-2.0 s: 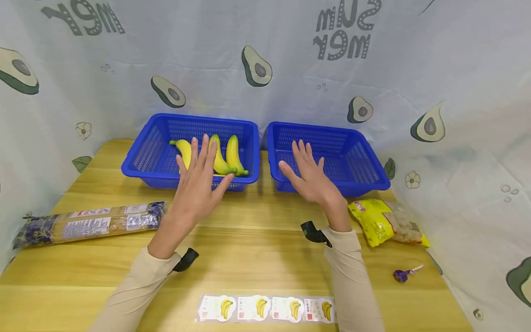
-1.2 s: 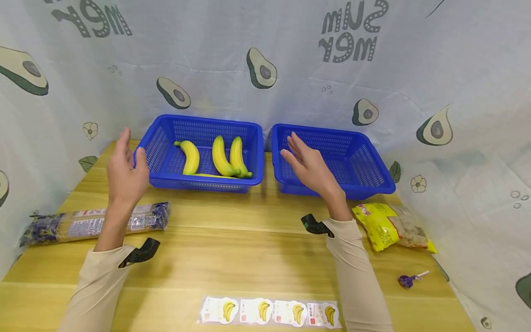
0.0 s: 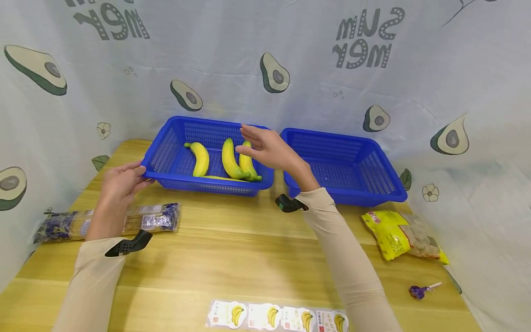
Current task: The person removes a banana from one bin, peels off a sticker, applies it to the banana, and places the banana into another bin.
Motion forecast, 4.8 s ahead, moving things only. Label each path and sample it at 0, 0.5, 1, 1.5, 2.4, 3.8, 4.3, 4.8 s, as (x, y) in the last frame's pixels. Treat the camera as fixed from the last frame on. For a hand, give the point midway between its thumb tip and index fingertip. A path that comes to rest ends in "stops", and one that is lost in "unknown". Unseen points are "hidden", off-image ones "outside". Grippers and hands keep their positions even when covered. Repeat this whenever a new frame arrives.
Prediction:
yellow banana: (202, 158) (202, 158) (202, 158) (202, 158) (199, 157) (184, 158) (181, 161) (192, 155)
right hand: (248, 136) (222, 129) (216, 135) (208, 143) (208, 149) (202, 149) (187, 153) (194, 151)

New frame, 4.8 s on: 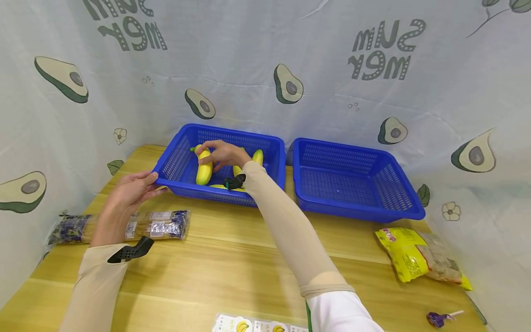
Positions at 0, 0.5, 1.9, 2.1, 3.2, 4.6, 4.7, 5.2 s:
yellow banana: (204, 163) (208, 155) (235, 151) (244, 156) (278, 191) (291, 234) (290, 235) (291, 242)
left hand: (165, 173) (165, 174) (169, 177) (168, 177) (184, 198) (267, 237) (267, 239) (271, 249)
right hand: (206, 159) (213, 149) (248, 141) (258, 145) (295, 182) (305, 232) (304, 239) (305, 248)

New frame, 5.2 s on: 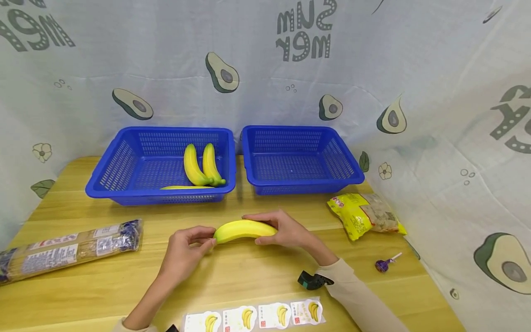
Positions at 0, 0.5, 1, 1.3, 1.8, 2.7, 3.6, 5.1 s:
strip of banana stickers: (256, 317) (256, 317) (256, 317) (256, 317) (256, 317) (256, 317) (248, 302) (235, 295)
white banana sticker: (306, 312) (306, 312) (306, 312) (306, 312) (306, 312) (306, 312) (299, 307) (284, 281)
left hand: (225, 239) (229, 242) (232, 243) (231, 243) (234, 242) (291, 310) (281, 302) (275, 289)
right hand: (258, 231) (261, 234) (262, 234) (263, 234) (262, 235) (264, 235) (266, 237) (271, 223)

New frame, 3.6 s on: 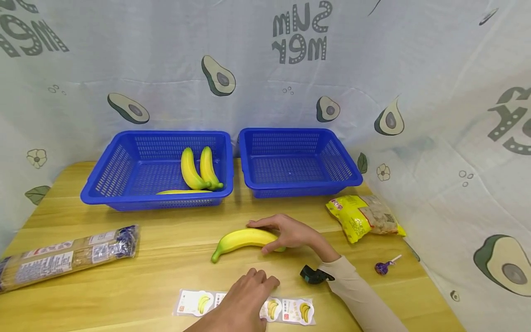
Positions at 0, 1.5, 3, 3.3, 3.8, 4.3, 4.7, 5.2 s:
strip of banana stickers: (246, 307) (233, 300) (222, 262) (223, 262) (224, 262) (223, 263) (223, 272) (227, 288)
white banana sticker: (298, 312) (283, 286) (264, 248) (265, 248) (263, 249) (266, 247) (267, 244) (264, 241)
left hand: (280, 307) (274, 294) (261, 252) (262, 251) (260, 251) (258, 252) (262, 260) (269, 278)
right hand: (265, 241) (269, 227) (267, 247) (268, 249) (272, 247) (274, 243) (277, 240) (275, 238)

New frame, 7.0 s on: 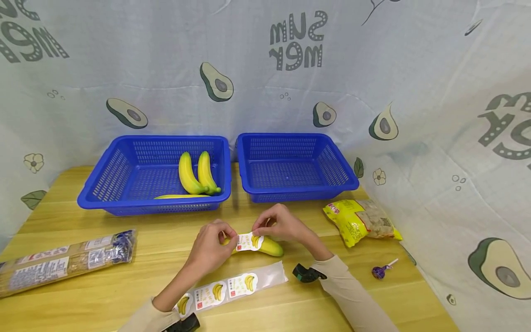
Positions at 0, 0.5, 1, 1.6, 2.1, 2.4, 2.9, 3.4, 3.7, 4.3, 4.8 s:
yellow banana: (245, 243) (245, 243) (245, 242) (246, 242) (246, 242) (247, 242) (246, 244) (253, 241) (264, 237) (286, 220) (282, 189)
white banana sticker: (250, 242) (249, 241) (249, 240) (248, 241) (250, 241) (249, 241) (249, 244) (256, 243) (268, 238) (288, 222) (285, 191)
left hand: (245, 242) (245, 242) (246, 242) (251, 244) (249, 246) (248, 247) (247, 246) (251, 240) (252, 229) (259, 213) (258, 197)
right hand: (263, 235) (262, 234) (260, 238) (258, 243) (256, 244) (257, 246) (255, 245) (259, 236) (270, 229) (292, 210) (292, 177)

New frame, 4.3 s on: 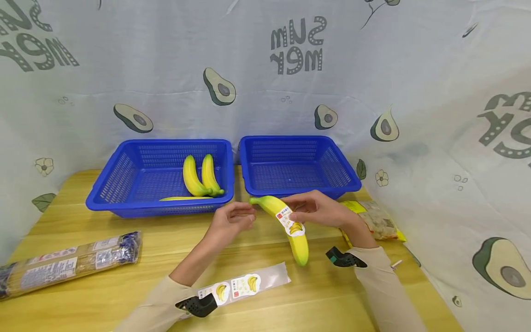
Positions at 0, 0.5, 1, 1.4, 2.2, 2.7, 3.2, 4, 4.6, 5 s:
yellow banana: (287, 219) (284, 189) (273, 165) (269, 159) (265, 162) (263, 169) (264, 172) stops
white banana sticker: (290, 221) (286, 191) (275, 166) (271, 158) (267, 162) (265, 169) (265, 173) stops
left hand: (261, 214) (261, 198) (262, 193) (259, 193) (259, 193) (259, 192) (260, 192) (259, 193) (274, 209) (273, 220)
right hand: (294, 211) (294, 178) (284, 154) (280, 149) (276, 154) (275, 162) (276, 167) (276, 168) (278, 161) (274, 159)

